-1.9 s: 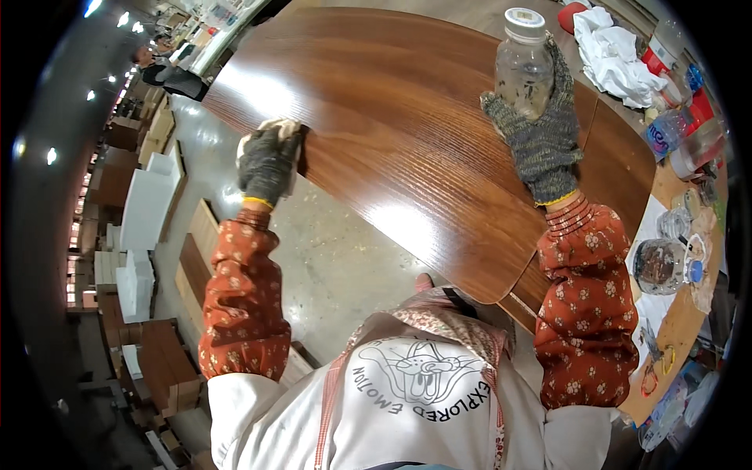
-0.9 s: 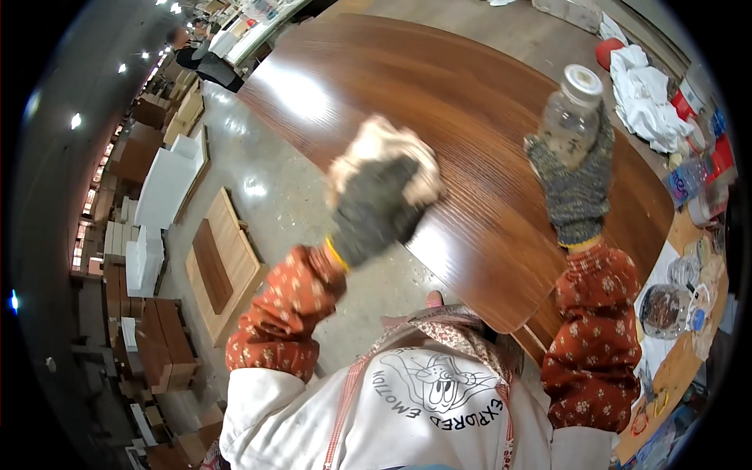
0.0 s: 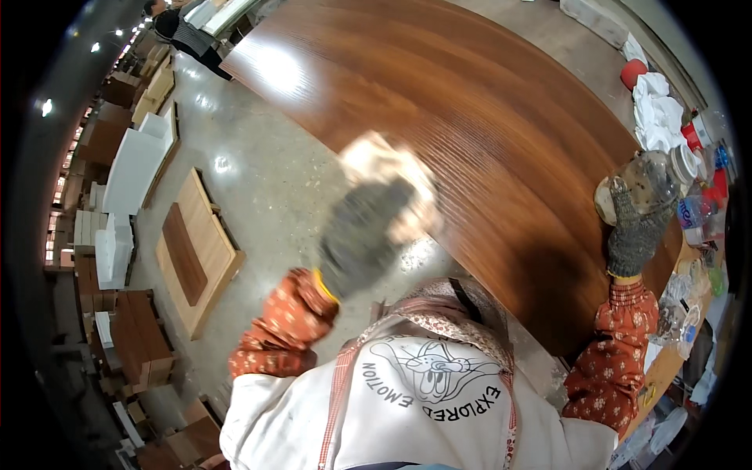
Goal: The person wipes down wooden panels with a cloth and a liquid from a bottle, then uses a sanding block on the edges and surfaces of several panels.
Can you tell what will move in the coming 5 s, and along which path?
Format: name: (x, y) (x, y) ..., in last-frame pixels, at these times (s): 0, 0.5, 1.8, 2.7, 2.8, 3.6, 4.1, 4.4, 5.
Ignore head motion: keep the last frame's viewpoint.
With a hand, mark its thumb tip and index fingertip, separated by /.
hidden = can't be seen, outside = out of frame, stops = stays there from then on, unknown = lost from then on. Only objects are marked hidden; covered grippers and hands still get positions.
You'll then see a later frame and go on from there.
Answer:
stained beige wiping cloth: (394, 182) (375, 153) (571, 248) (564, 209) (533, 224) (537, 170) (448, 176) (422, 182) (468, 174)
small clear bottle with white cap: (653, 179) (637, 155) (726, 228) (699, 143) (694, 140) (656, 159) (658, 138) (653, 145) (660, 165)
yellow and brown sanding block: (605, 200) (582, 173) hidden hidden hidden hidden hidden hidden hidden
left hand: (407, 225)/(409, 189) (389, 185)/(382, 151) (556, 300)/(577, 257) (549, 207)/(550, 169) (518, 210)/(519, 166) (519, 161)/(529, 125) (416, 141)/(449, 122) (380, 167)/(401, 139) (436, 117)/(478, 137)
right hand: (610, 192)/(656, 175) (603, 155)/(642, 133) unknown

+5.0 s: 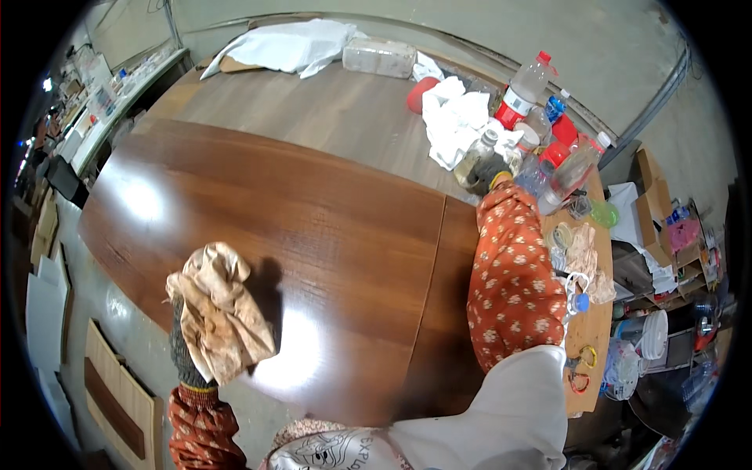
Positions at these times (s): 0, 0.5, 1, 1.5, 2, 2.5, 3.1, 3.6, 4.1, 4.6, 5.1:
stained beige wiping cloth: (221, 310) (396, 247) (417, 315) (430, 241) (429, 283) (429, 190) (403, 455) (424, 422) (593, 227) (532, 147) (616, 206)
plastic water bottle with blue label: (533, 176) (533, 176) (533, 176) (533, 176) (533, 176) (533, 176) (533, 176) (533, 176) (533, 176) (518, 196) (516, 172)
left hand: (182, 277)/(217, 277) (371, 252)/(391, 203) (345, 190)/(340, 153) (345, 187)/(341, 150) (357, 189)/(348, 151) (332, 170)/(344, 149) (359, 191)/(349, 160) (360, 197)/(354, 161) (348, 197)/(346, 163) (343, 191)/(340, 160) (395, 223)/(392, 139)
right hand: (475, 187)/(470, 170) (386, 304)/(370, 244) (408, 344)/(411, 318) (418, 261)/(414, 239) (419, 313)/(414, 285) (421, 234)/(426, 195) (376, 455)/(402, 449) (395, 427)/(421, 423) (599, 215)/(616, 212) (528, 167)/(538, 153) (591, 214)/(604, 194)

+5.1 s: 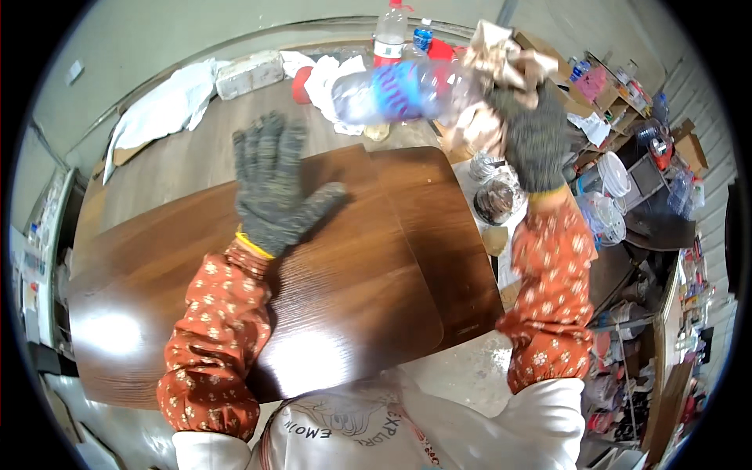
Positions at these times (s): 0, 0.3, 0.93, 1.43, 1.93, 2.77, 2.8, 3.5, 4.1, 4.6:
stained beige wiping cloth: (499, 76) (517, 197) (523, 233) (510, 60) (463, 73) (405, 312) (401, 306) (449, 352) (419, 337) (437, 285)
plastic water bottle with blue label: (405, 92) (480, 157) (541, 190) (464, 82) (455, 117) (459, 123) stops
left hand: (335, 184)/(299, 120) (428, 118)/(474, 85) (478, 87)/(519, 59) (259, 166)/(258, 126) (198, 220)/(183, 198) (204, 211)/(187, 193) (205, 211)/(188, 193) (210, 196)/(189, 182) stops
right hand: (482, 92)/(485, 73) (493, 204)/(509, 180) (524, 224)/(537, 197) (507, 67)/(518, 54) (472, 85)/(469, 66) (417, 317)/(407, 295) (419, 322)/(410, 298) (447, 371)/(453, 345) (428, 341)/(429, 316) (433, 301)/(437, 285)

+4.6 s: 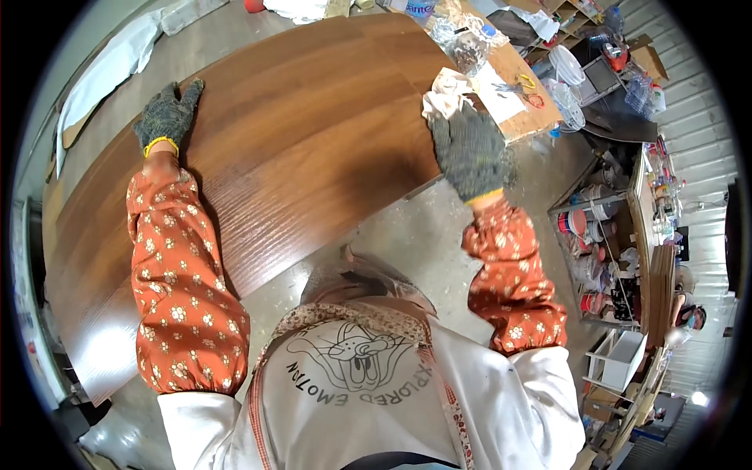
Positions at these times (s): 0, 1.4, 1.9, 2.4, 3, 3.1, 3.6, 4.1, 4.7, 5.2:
stained beige wiping cloth: (448, 96) (384, 148) (411, 134) (518, 95) (511, 95) (510, 95) (502, 95) stops
yellow and brown sanding block: (471, 86) (471, 86) (471, 86) (471, 86) (486, 79) (487, 85) (420, 194) (397, 192) (317, 227) (361, 215)
glossy brown wooden panel with rounded corners: (247, 170) (235, 164) (274, 142) (253, 158) (248, 163) (265, 152) (218, 186) (205, 193) (204, 195) (205, 199)
left hand: (199, 83)/(170, 86) (186, 118)/(173, 104) (213, 249)/(192, 201) (179, 287)/(172, 249) (178, 293)/(172, 250) (180, 291)/(173, 246) (204, 265)/(195, 211) (206, 254)/(199, 210) stops
right hand: (439, 131)/(439, 118) (383, 192)/(373, 169) (423, 170)/(408, 145) (483, 85)/(475, 71) (482, 99)/(479, 60) (479, 108)/(480, 65) (422, 212)/(417, 170) (403, 206)/(385, 173) (343, 232)/(302, 216) (369, 228)/(342, 204)

